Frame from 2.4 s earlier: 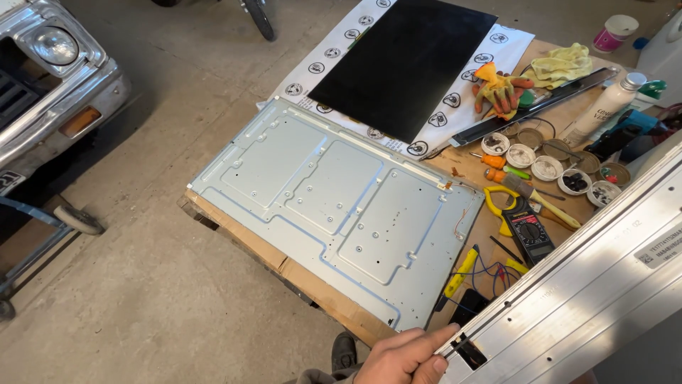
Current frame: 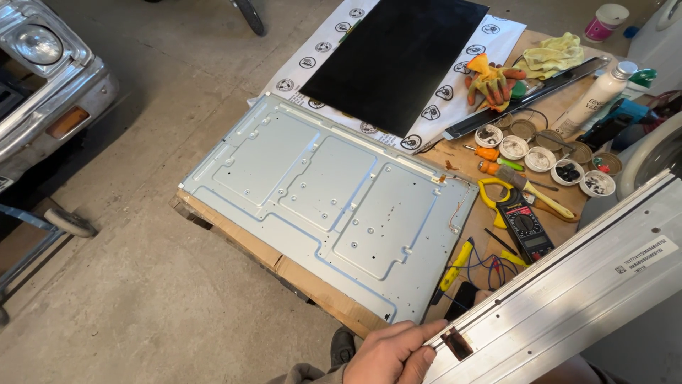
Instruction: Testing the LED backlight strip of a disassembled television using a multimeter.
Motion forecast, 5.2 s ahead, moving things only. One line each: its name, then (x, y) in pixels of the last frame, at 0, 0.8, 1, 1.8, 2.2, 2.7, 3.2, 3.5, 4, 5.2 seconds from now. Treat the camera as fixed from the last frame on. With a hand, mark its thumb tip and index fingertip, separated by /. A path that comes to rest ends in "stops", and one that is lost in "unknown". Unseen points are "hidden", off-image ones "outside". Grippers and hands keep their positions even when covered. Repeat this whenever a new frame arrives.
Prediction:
long aluminium LED backlight bar: (554, 309) (540, 291) (526, 279) (534, 313) (540, 320) (518, 309) (488, 302) (442, 292) (415, 291) (426, 296)
orange and black AA battery: hidden hidden hidden (571, 345) (574, 346) (578, 348) (568, 347) outside outside outside
left hand: (432, 350)/(440, 321) (421, 344)/(432, 318) (414, 335)/(429, 308) (426, 367)/(438, 334) outside/(443, 340) outside/(429, 329) outside/(418, 315) (417, 381)/(396, 307) (398, 353)/(377, 299) (411, 365)/(389, 309)

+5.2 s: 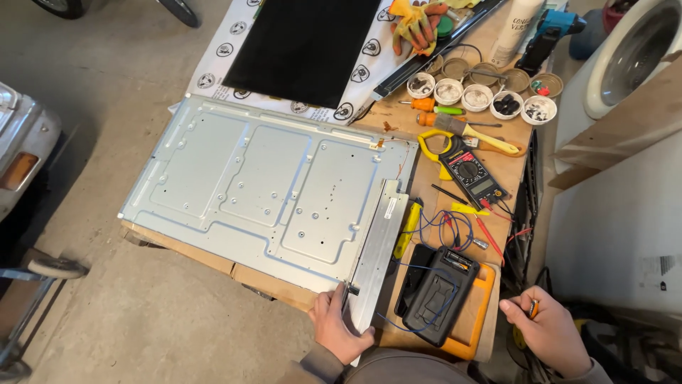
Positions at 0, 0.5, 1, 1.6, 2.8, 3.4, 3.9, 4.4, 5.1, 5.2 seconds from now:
orange and black AA battery: (534, 308) (531, 291) (527, 261) hidden (596, 274) (542, 294) (519, 285) (482, 289) (476, 302) (477, 302)
blue test lead with black clip: (426, 309) (426, 309) (426, 309) (435, 272) (528, 260) (469, 293) (465, 348) (494, 363) (496, 368) (497, 368)
left hand: (370, 331)/(339, 283) (379, 330)/(345, 284) (377, 328)/(344, 285) (366, 334)/(330, 290) (379, 321)/(341, 281) (440, 294)/(426, 271) (443, 295)/(437, 283) (474, 329)/(466, 314) (474, 334)/(468, 319) (475, 335)/(468, 320)
right hand: (505, 304)/(526, 314) (505, 288)/(524, 297) (500, 261)/(517, 266) (427, 225)/(430, 221) (551, 270)/(587, 276) (529, 304)/(545, 294) (529, 304)/(525, 295) (489, 294)/(474, 285) (484, 304)/(470, 286) (484, 305)/(470, 286)

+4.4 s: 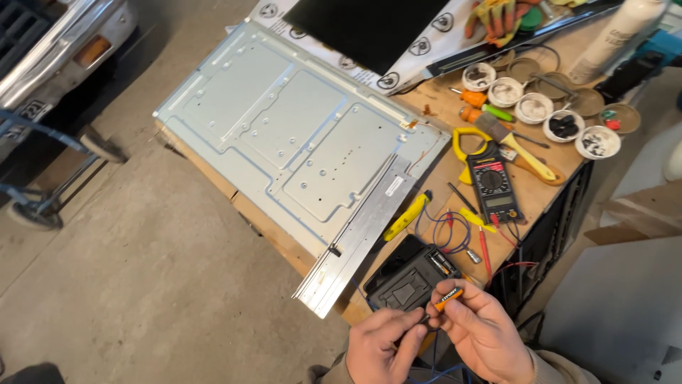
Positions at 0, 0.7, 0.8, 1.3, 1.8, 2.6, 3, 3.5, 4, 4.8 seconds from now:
orange and black AA battery: (449, 298) (440, 308) (441, 309) (437, 319) (413, 338) (398, 328) (387, 326) (384, 295) (400, 295) (404, 299)
blue test lead with black clip: (439, 373) (437, 379) (438, 378) (428, 376) (419, 367) (421, 359) (415, 354) (418, 338) (425, 339) (428, 347)
blue test lead with red alligator clips: (449, 230) (449, 230) (449, 230) (449, 230) (449, 230) (440, 235) (441, 236) (409, 242) (412, 268) (412, 267)
left hand: (418, 328)/(418, 312) (417, 333)/(418, 317) (418, 334)/(418, 318) (415, 338)/(413, 326) (414, 347)/(405, 332) (393, 337)/(398, 319) (391, 331)/(390, 322) (388, 298)/(386, 286) (405, 300)/(404, 287) (406, 304)/(406, 290)
right hand: (454, 305)/(443, 292) (447, 314)/(441, 292) (447, 315)/(442, 292) (443, 325)/(441, 300) (422, 342)/(416, 327) (446, 218)/(456, 217) (455, 218)/(461, 216) (436, 256)/(435, 241) (432, 295)/(427, 281) (428, 294)/(424, 285)

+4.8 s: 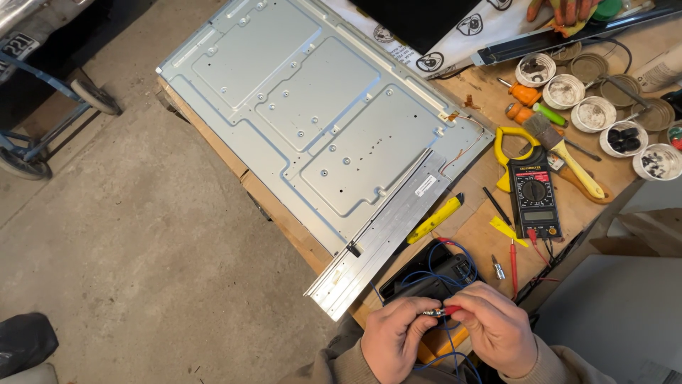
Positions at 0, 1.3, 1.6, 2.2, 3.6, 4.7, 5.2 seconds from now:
orange and black AA battery: (432, 313) (433, 317) (435, 318) (433, 316) (397, 330) (396, 332) (381, 306)
blue test lead with black clip: (445, 357) (444, 366) (445, 367) (443, 370) (424, 364) (410, 363) (414, 352)
blue test lead with red alligator clips: (448, 283) (452, 285) (453, 285) (453, 284) (436, 279) (441, 270) (429, 275)
left hand: (433, 318)/(434, 303) (438, 323)/(438, 309) (438, 325)/(439, 310) (437, 324)/(436, 307) (403, 338)/(394, 327) (394, 338)/(395, 323) (393, 312)/(389, 303)
right hand: (456, 308)/(454, 298) (454, 310)/(456, 299) (454, 310)/(457, 300) (449, 319)/(452, 294) (465, 231)/(460, 224) (494, 242)/(499, 228) (466, 279)/(473, 270)

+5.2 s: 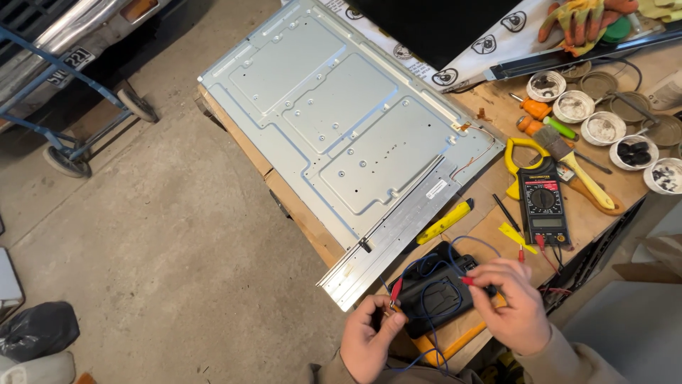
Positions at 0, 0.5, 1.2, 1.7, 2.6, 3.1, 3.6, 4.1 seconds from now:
orange and black AA battery: (390, 310) (419, 312) hidden hidden (431, 330) (429, 337) (437, 346) (439, 347)
blue test lead with black clip: (421, 357) (435, 368) (399, 333) (431, 367) hidden hidden hidden hidden
blue test lead with red alligator clips: (437, 279) (425, 292) (428, 288) (455, 299) (468, 304) (461, 316) (474, 319) (478, 324)
left hand: (402, 317)/(398, 309) (423, 321)/(416, 305) (375, 288)/(368, 258) (424, 315)/(428, 308) (435, 339)/(431, 325) (441, 349)/(432, 335) (445, 354)/(439, 340) (450, 359)/(441, 342)
right hand: (473, 287)/(479, 278) (441, 326)/(435, 306) (458, 299)/(464, 298) (436, 321)/(434, 303) (457, 320)/(446, 317) (451, 332)/(443, 322) (458, 330)/(450, 332) (462, 335)/(456, 333)

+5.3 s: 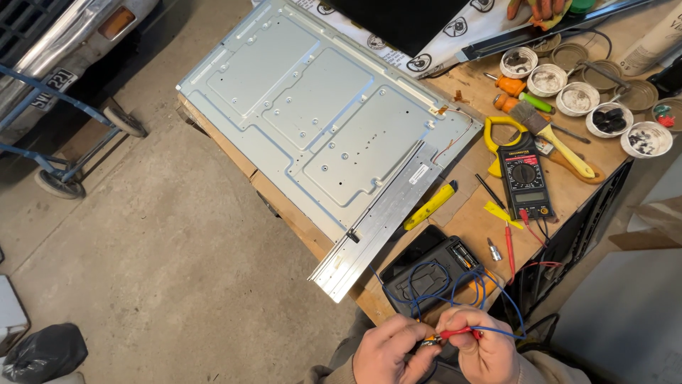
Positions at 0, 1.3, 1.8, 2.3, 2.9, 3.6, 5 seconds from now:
orange and black AA battery: (430, 341) (425, 331) (412, 305) hidden hidden outside outside
blue test lead with black clip: (418, 288) (418, 287) (425, 285) (418, 297) (403, 307) (397, 330) (395, 320)
blue test lead with red alligator clips: (477, 329) (469, 311) (456, 301) (444, 339) (424, 373) outside outside
left hand: (436, 351)/(428, 331) (435, 342)/(427, 321) (417, 310)/(409, 298) (436, 373)/(446, 365) outside outside outside/(373, 381)
right hand: (455, 334)/(454, 322) (453, 321)/(444, 314) (479, 367)/(459, 324) (451, 344)/(442, 309) outside/(413, 367) outside outside

